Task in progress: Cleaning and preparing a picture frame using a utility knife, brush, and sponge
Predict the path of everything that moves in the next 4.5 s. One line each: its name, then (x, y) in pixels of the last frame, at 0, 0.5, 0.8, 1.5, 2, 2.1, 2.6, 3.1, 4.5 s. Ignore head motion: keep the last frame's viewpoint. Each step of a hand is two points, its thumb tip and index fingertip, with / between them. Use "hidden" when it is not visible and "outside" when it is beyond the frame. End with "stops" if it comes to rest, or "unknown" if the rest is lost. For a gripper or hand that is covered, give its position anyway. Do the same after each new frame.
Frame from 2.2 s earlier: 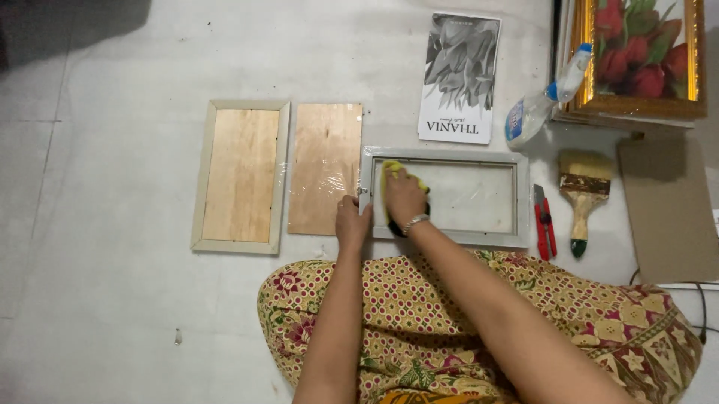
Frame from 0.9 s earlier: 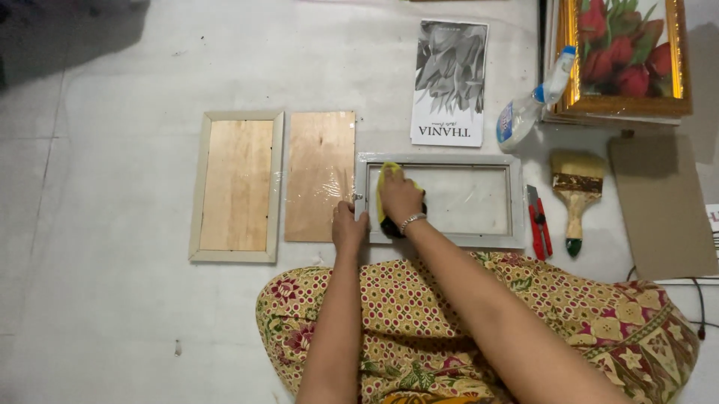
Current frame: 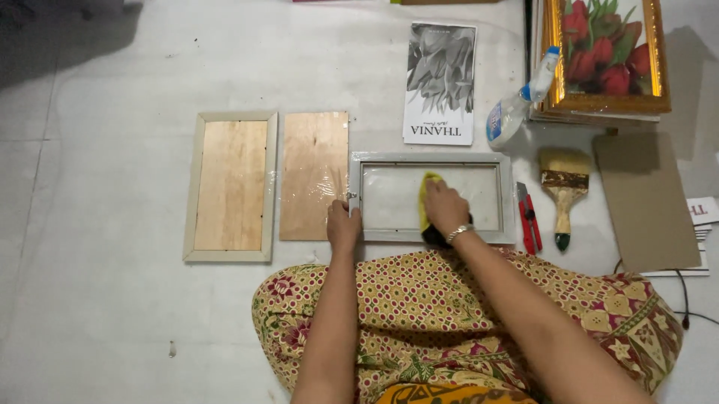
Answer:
yellow and black cleaning cloth: (434, 209) (405, 211) (490, 217) (392, 211) (483, 211) (461, 213) (388, 211) stops
right hand: (427, 199)/(430, 183) (401, 200)/(396, 193) (486, 207)/(481, 200) (381, 210)/(379, 209) (479, 213)/(476, 208) (455, 214)/(452, 211) (377, 221)/(376, 218) (365, 225)/(370, 222) (361, 224)/(366, 219)

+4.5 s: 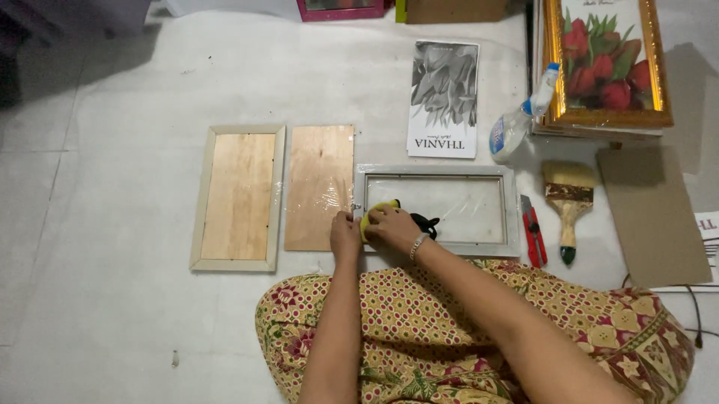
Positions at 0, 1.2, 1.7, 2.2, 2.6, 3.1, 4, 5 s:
yellow and black cleaning cloth: (388, 222) (385, 221) (483, 215) (382, 211) (398, 210) (485, 213) (378, 214) (394, 224)
right hand: (367, 236)/(371, 231) (379, 214)/(375, 202) (487, 201)/(490, 187) (376, 201)/(373, 184) (395, 200)/(388, 181) (491, 199)/(498, 184) (372, 203)/(368, 186) (388, 209)/(382, 195)

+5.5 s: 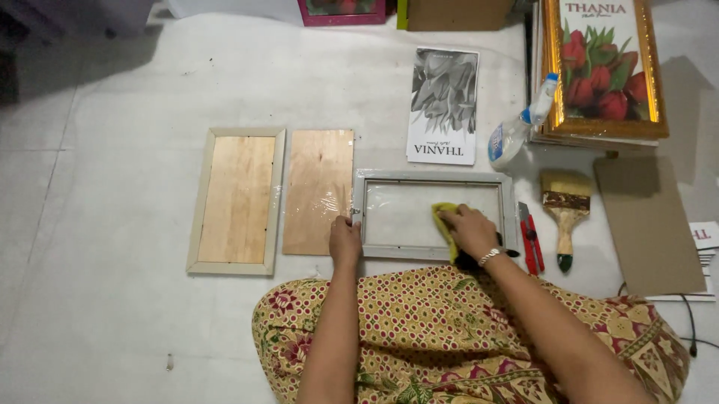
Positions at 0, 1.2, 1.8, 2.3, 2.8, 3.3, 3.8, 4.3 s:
yellow and black cleaning cloth: (455, 233) (487, 234) (401, 231) (438, 227) (479, 228) (391, 224) (391, 212) (397, 229)
right hand: (453, 228)/(440, 216) (477, 236)/(474, 237) (386, 236)/(386, 234) (422, 234)/(424, 234) (469, 234)/(469, 231) (384, 231)/(378, 225) (385, 200)/(373, 193) (386, 223)/(374, 217)

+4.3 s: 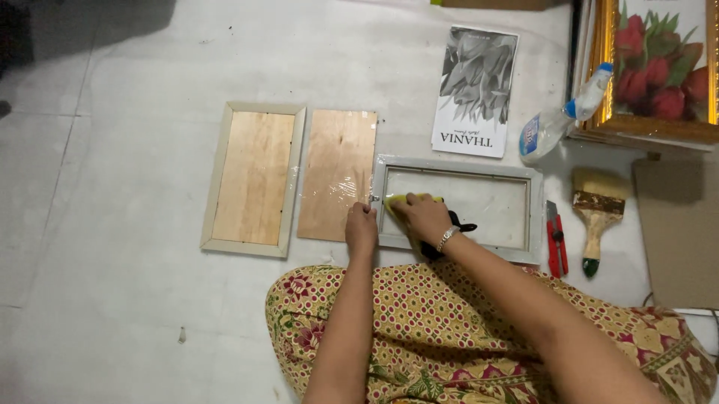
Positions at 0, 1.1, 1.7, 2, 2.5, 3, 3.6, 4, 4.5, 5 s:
yellow and black cleaning cloth: (418, 221) (428, 196) (445, 222) (455, 201) (473, 229) (483, 237) (487, 207) (497, 254) (498, 217) (502, 241)
right hand: (407, 214)/(396, 207) (420, 182)/(408, 172) (447, 219)/(427, 211) (455, 191)/(438, 180) (470, 224)/(451, 214) (485, 231)/(466, 221) (490, 195)/(476, 181) (500, 249)/(487, 235) (502, 206)/(497, 191) (506, 226)/(503, 213)

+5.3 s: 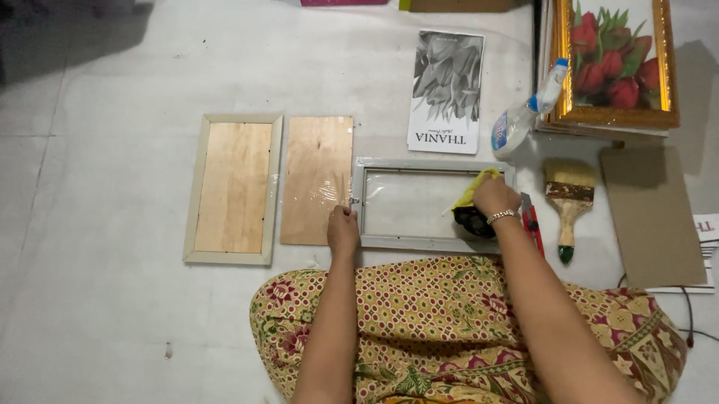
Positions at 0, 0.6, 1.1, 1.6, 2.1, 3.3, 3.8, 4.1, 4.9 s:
yellow and black cleaning cloth: (474, 204) (478, 232) (479, 216) (500, 255) (393, 225) (393, 209) (483, 215) (469, 204) (371, 209)
right hand: (482, 187)/(487, 180) (486, 216)/(499, 204) (484, 196)/(501, 186) (495, 239)/(493, 233) (380, 223)/(378, 222) (380, 208)/(370, 192) (478, 198)/(485, 185) (483, 185)/(501, 176) (370, 190)/(368, 171)

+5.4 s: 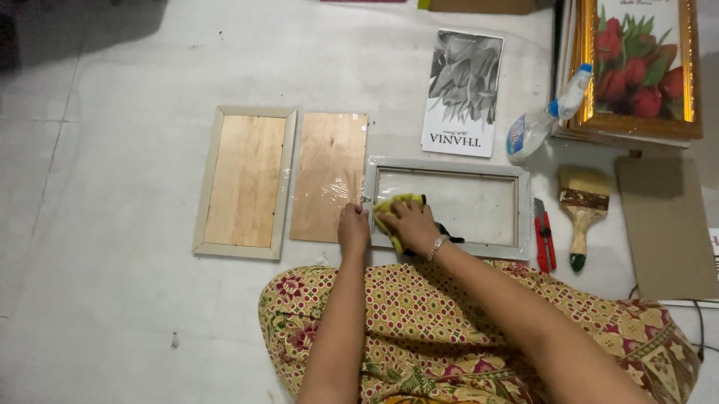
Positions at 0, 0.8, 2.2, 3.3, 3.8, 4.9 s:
yellow and black cleaning cloth: (399, 220) (424, 230) (468, 220) (497, 244) (497, 229) (458, 232)
right hand: (391, 228)/(381, 216) (418, 232)/(402, 229) (473, 214)/(449, 203) (495, 226)/(485, 214) (498, 211)/(486, 204) (462, 233)/(445, 214)

